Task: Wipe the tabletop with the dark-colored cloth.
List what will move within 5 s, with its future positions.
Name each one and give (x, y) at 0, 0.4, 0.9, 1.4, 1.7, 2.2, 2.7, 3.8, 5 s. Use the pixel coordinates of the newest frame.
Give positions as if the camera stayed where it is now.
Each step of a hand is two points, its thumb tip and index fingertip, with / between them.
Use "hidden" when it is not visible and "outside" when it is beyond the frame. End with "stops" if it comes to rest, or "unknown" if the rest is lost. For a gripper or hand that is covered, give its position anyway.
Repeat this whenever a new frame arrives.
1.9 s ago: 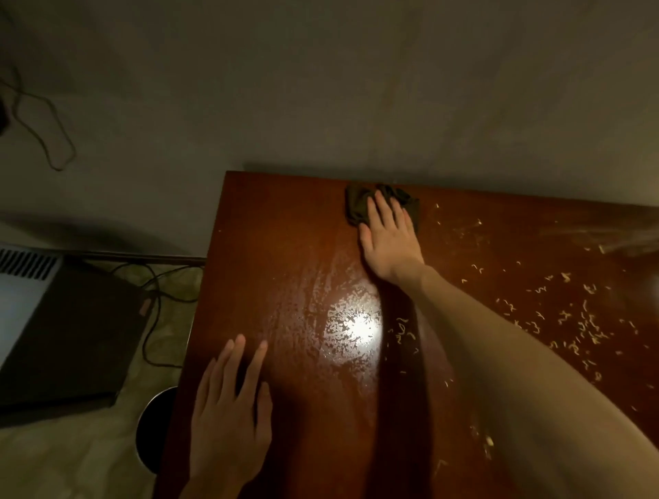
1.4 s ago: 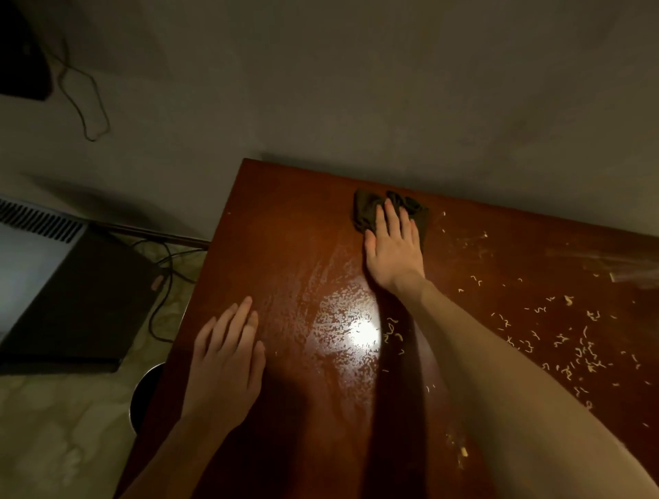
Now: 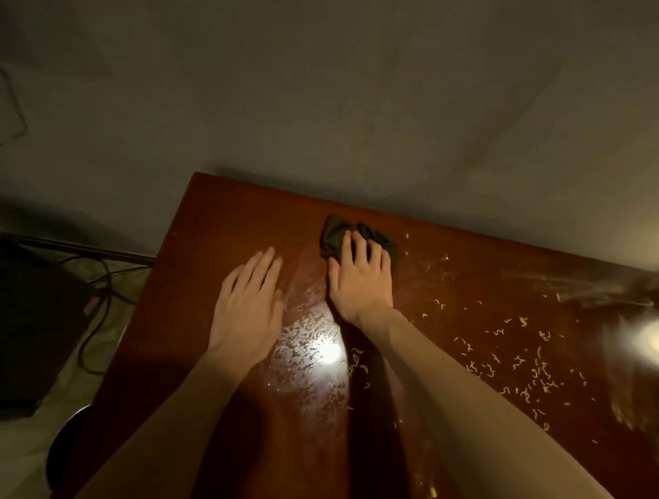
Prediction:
dark cloth: (355, 238) (370, 211) (408, 232) (402, 221) (447, 225) (435, 256) (397, 292) (336, 340) (300, 340)
left hand: (278, 291)/(276, 259) (315, 267)/(313, 238) (317, 267)/(314, 235) (318, 264)/(312, 234) (316, 265)/(312, 235) (317, 265)/(312, 236) (317, 265)/(313, 237) (301, 273)/(306, 242) (262, 273)/(261, 252)
right hand: (335, 259)/(352, 234) (358, 226)/(372, 222) (401, 246)/(414, 244) (395, 253)/(405, 228) (437, 231)/(443, 220) (436, 275)/(432, 252) (406, 313)/(394, 287) (360, 360)/(337, 335) (301, 380)/(301, 327)

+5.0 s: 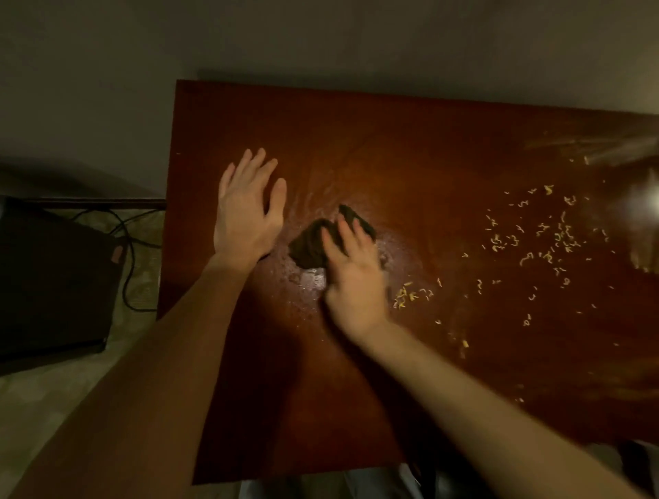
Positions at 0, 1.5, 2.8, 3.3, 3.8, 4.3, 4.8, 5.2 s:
dark cloth: (329, 240) (436, 149) (483, 165) (480, 163) (469, 180) (515, 145) (497, 104) (515, 134)
left hand: (279, 178)/(273, 159) (398, 176)/(388, 145) (406, 178)/(403, 152) (411, 178)/(404, 148) (423, 171)/(401, 153) (424, 174)/(401, 153) (423, 174)/(403, 156) (441, 174)/(432, 147)
right hand: (337, 274)/(328, 227) (455, 171)/(441, 131) (505, 181)/(486, 154) (502, 178)/(485, 151) (493, 192)/(474, 166) (528, 177)/(525, 137) (503, 124)/(503, 91) (518, 170)/(524, 124)

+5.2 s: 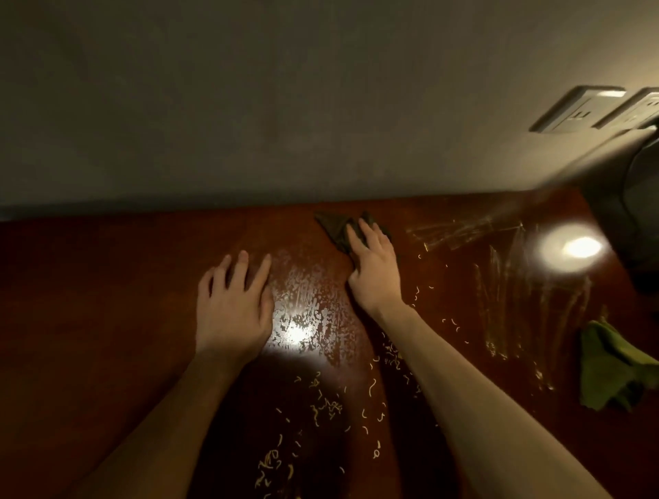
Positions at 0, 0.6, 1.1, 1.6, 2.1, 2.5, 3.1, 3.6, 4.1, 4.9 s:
dark cloth: (348, 230) (390, 207) (401, 245) (395, 242) (399, 226) (384, 273) (402, 202) (411, 214) (454, 226) (452, 247)
left hand: (265, 287)/(259, 256) (343, 254)/(331, 228) (346, 253)/(329, 230) (345, 252)/(331, 226) (345, 254)/(331, 227) (340, 252)/(329, 230) (342, 249)/(330, 227) (360, 244)/(351, 223) (423, 237)/(416, 216) (416, 233)/(412, 215)
right hand: (359, 265)/(355, 221) (410, 221)/(391, 196) (421, 265)/(404, 238) (412, 268)/(396, 239) (417, 240)/(399, 217) (409, 297)/(382, 265) (423, 217)/(405, 193) (434, 236)/(416, 203) (463, 256)/(461, 217) (480, 259)/(458, 228)

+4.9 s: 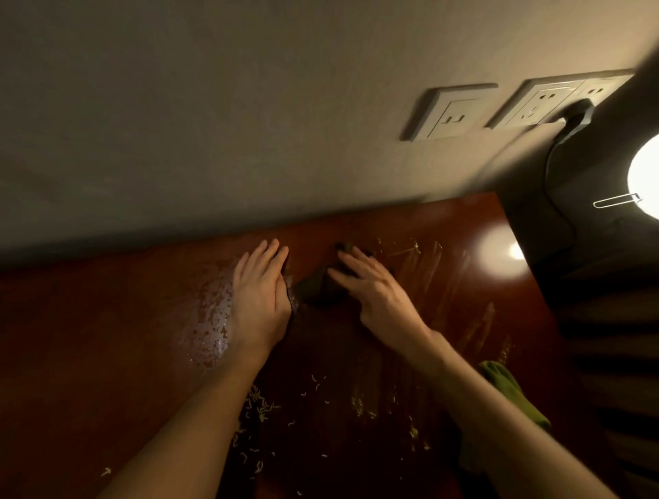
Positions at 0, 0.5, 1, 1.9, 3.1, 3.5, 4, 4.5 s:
dark cloth: (328, 281) (360, 282) (392, 235) (396, 255) (445, 220) (468, 248) (479, 239) (481, 269)
green cloth: (511, 396) (511, 396) (511, 396) (511, 396) (511, 396) (511, 396) (511, 396) (557, 455)
left hand: (277, 272)/(280, 247) (281, 272)/(281, 248) (287, 274)/(286, 246) (291, 275)/(289, 246) (408, 269)/(414, 237) (409, 268)/(410, 240) (408, 269)/(409, 241) (495, 435)/(518, 379)
right hand: (363, 292)/(331, 260) (370, 311)/(359, 274) (411, 261)/(397, 231) (422, 277)/(402, 246) (466, 239)/(448, 211) (477, 277)/(469, 247) (488, 258)/(481, 233) (494, 293)/(482, 267)

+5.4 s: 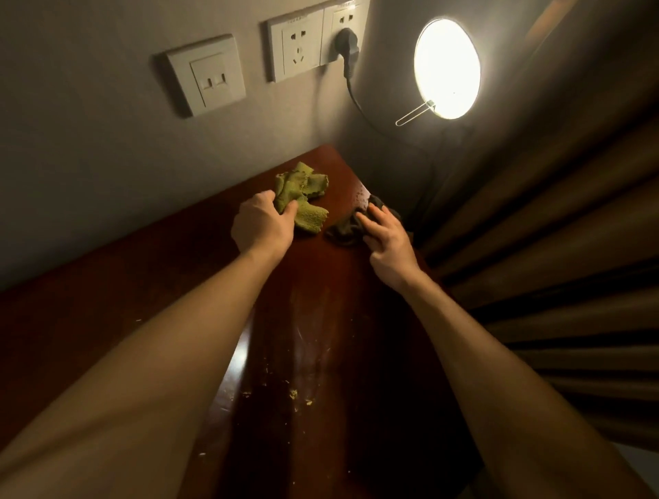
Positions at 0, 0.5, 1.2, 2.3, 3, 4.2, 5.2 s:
dark cloth: (358, 224) (348, 224) (339, 301) (278, 355) (369, 259) (439, 318) (315, 324)
left hand: (293, 198)/(268, 192) (284, 213)/(266, 213) (287, 262)/(283, 243) (280, 247)/(278, 249) (298, 268)/(293, 254) (369, 325)/(385, 287) (272, 270)/(268, 236)
right hand: (369, 239)/(358, 212) (361, 237)/(345, 213) (364, 319)/(340, 294) (299, 383)/(263, 352) (387, 291)/(375, 261) (447, 336)/(447, 309) (340, 344)/(319, 316)

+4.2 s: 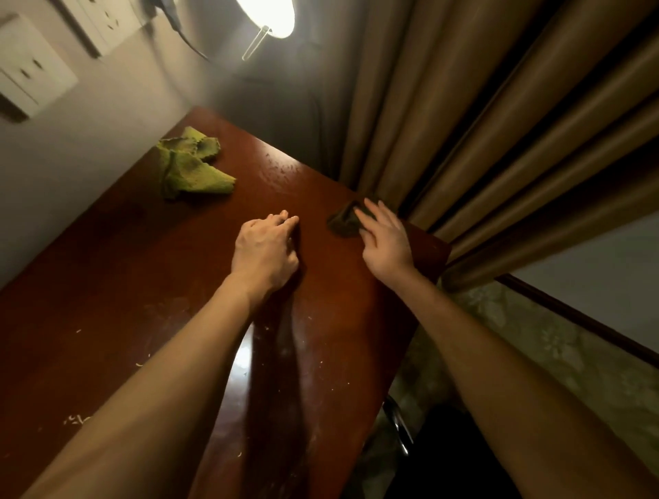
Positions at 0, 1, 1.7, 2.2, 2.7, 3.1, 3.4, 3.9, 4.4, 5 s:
dark cloth: (353, 217) (247, 265) (230, 326) (176, 329) (133, 260) (154, 359) (91, 275) (77, 358) outside (37, 349)
left hand: (294, 245)/(295, 208) (189, 236)/(172, 210) (149, 269)/(118, 225) (93, 299)/(46, 270) (96, 303)/(53, 270) (96, 304)/(54, 272) (34, 318)/(26, 299) outside outside outside
right hand: (365, 228)/(357, 207) (276, 273)/(247, 257) (247, 332)/(212, 322) (204, 340)/(164, 327) (144, 270)/(118, 252) (177, 371)/(131, 361) (106, 285)/(79, 268) (99, 359)/(62, 350) (37, 425)/outside (76, 336)/(37, 337)

